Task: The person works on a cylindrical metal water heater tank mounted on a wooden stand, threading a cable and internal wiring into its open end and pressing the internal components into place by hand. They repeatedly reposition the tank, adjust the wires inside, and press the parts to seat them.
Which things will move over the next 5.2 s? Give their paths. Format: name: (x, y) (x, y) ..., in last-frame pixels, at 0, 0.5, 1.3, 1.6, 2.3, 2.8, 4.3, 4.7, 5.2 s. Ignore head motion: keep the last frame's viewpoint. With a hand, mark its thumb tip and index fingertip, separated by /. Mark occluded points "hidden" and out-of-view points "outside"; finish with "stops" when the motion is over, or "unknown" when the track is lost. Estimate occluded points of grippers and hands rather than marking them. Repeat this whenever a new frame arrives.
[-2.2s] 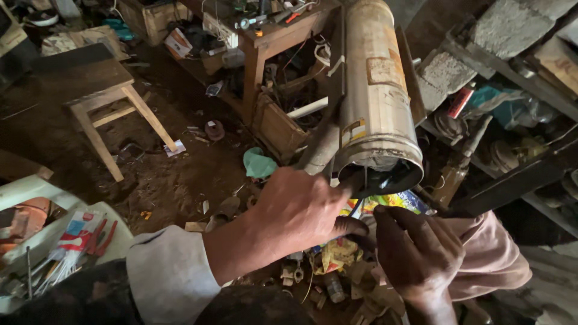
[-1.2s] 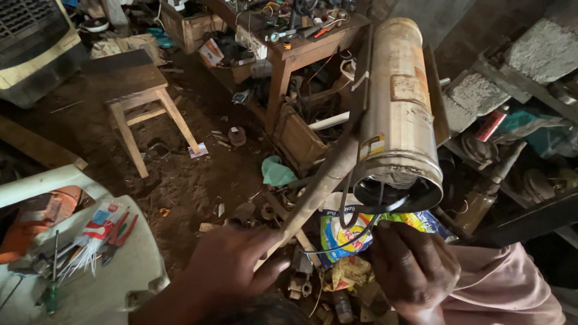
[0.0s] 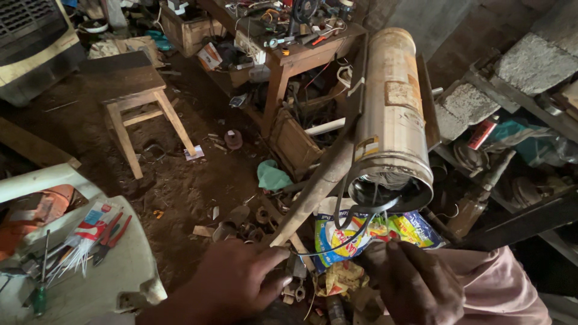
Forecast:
left hand: (285, 284)/(284, 255) (289, 285)/(286, 260) (291, 286)/(288, 266) (292, 287)/(285, 270) (372, 252)/(364, 188) (363, 262)/(366, 193) (333, 245)/(361, 202) (330, 245)/(362, 203) (329, 251)/(364, 199)
right hand: (385, 251)/(393, 243) (386, 240)/(389, 231) (403, 259)/(402, 253) (400, 259)/(400, 250) (396, 257)/(396, 245) (401, 257)/(398, 245) (371, 242)/(374, 240) (372, 245)/(377, 244) (370, 249)/(375, 250)

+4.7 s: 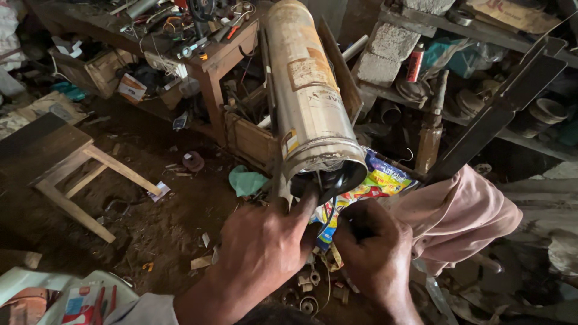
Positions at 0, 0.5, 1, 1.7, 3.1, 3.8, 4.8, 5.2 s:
white cable tie with string: hidden hidden (325, 213) (331, 260) (270, 272) (387, 149) (442, 85) (449, 204)
dark gray flat cable: (297, 203) (297, 203) (297, 203) (297, 203) (297, 203) (297, 203) (306, 193) (310, 187)
left hand: (302, 240)/(315, 188) (303, 245)/(315, 183) (300, 238)/(311, 178) (317, 262)/(310, 217) (245, 270)/(251, 255) (242, 233)/(239, 228) (278, 209)/(281, 204) (288, 150)/(291, 173)
right hand: (342, 222)/(346, 218) (341, 226)/(347, 224) (335, 218)/(337, 215) (357, 293)/(361, 283) (293, 268)/(294, 262) (372, 193)/(377, 191) (399, 144)/(408, 128) (371, 263)/(373, 251)

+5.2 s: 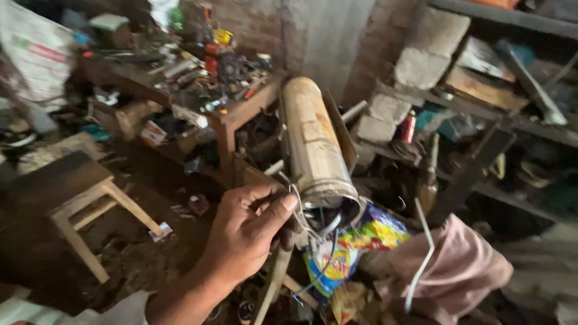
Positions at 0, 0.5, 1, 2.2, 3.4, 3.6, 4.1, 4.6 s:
cylindrical metal tank: (316, 149) (316, 149) (316, 149) (316, 149) (316, 149) (318, 158) (317, 163) (315, 167)
white cable tie with string: (428, 253) (386, 283) (428, 232) (361, 186) (382, 217) (386, 213) (384, 197) (356, 200)
dark gray flat cable: (312, 233) (324, 237) (319, 231) (299, 231) (295, 241) (292, 251) (276, 255) (274, 251)
left hand: (295, 200)/(296, 219) (316, 245)/(317, 246) (315, 267)/(312, 264) (301, 245)/(289, 246) (292, 238)/(283, 237) (294, 228)/(280, 229) (303, 215)/(289, 211) (303, 211)/(291, 210)
right hand: (363, 306)/(365, 294) outside/(347, 316) (398, 301)/(400, 291) (353, 247)/(356, 240) (359, 275)/(367, 278) (367, 273)/(369, 279) (386, 251)/(387, 246) (349, 250)/(352, 248)

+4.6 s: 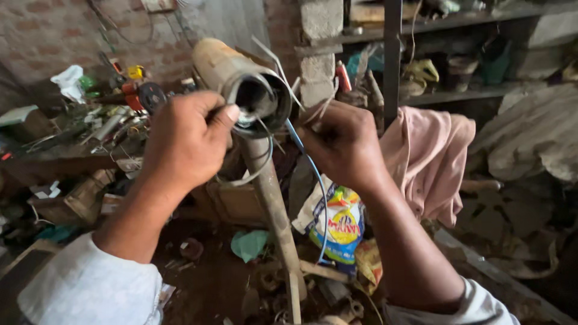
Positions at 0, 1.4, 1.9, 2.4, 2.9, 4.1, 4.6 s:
cylindrical metal tank: (239, 83) (235, 88) (245, 83) (248, 85) (248, 87) (241, 66) (241, 66)
white cable tie with string: (280, 72) (287, 74) (317, 72) (314, 72) (299, 71) (303, 109) (408, 167)
dark gray flat cable: (239, 181) (236, 190) (237, 184) (236, 180) (235, 179) (283, 160) (259, 128)
left hand: (237, 110)/(227, 120) (232, 115)/(225, 127) (254, 103)/(243, 117) (261, 103)/(251, 117) (261, 105)/(252, 118) (283, 200)/(271, 180) (301, 159)/(280, 129)
right hand: (303, 131)/(304, 126) (307, 129)/(307, 122) (337, 127)/(335, 123) (329, 124)/(327, 120) (311, 129)/(311, 124) (292, 157)/(293, 130) (393, 181)/(384, 163)

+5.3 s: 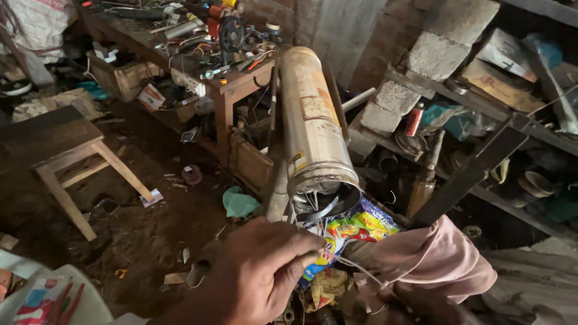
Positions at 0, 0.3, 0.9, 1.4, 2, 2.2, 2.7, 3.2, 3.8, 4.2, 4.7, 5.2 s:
white cable tie with string: (354, 265) (366, 260) (367, 199) (357, 185) (360, 190) (364, 192) (359, 193) (345, 195) (340, 242) (337, 276) outside (254, 172)
left hand: (310, 258)/(318, 247) (320, 248)/(323, 230) (307, 290)/(306, 258) (303, 303)/(302, 263) (304, 310)/(305, 271) (304, 311)/(304, 272) (298, 313)/(298, 271) (293, 309)/(293, 268) (326, 286)/(327, 250) (328, 289)/(328, 273) outside (239, 249)/(237, 254)
right hand: (390, 284)/(393, 268) (426, 274)/(431, 259) (399, 207)/(403, 198) (382, 189)/(387, 183) (390, 197)/(396, 192) (395, 203)/(401, 201) (378, 201)/(382, 202) (353, 206)/(358, 202) (348, 202)/(345, 201) (352, 196)/(348, 193) (340, 195)/(336, 184) (342, 195)/(339, 185)

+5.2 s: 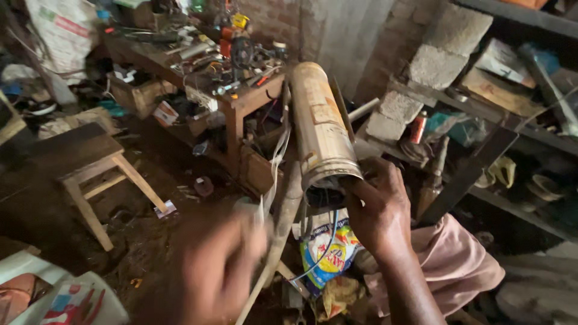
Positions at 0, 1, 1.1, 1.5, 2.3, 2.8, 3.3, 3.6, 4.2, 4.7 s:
white cable tie with string: (275, 167) (364, 96) (360, 112) (357, 132) (357, 132) (357, 132) (357, 132) (357, 132) (357, 132) hidden
left hand: (266, 228)/(263, 236) (354, 106)/(347, 107) (351, 110)/(345, 106) (311, 231)/(310, 221) (319, 229)/(314, 225) (332, 223)/(333, 210) (338, 205)/(340, 191) (334, 203)/(341, 191) (325, 207)/(338, 195) (333, 202)/(336, 198)
right hand: (351, 192)/(348, 183) (345, 195)/(343, 184) (344, 195)/(342, 182) (343, 193)/(346, 182) (344, 194)/(342, 182) (346, 191)/(344, 184) (349, 197)/(348, 193) (349, 201)/(349, 192) (353, 219)/(362, 212) (338, 219)/(341, 211)

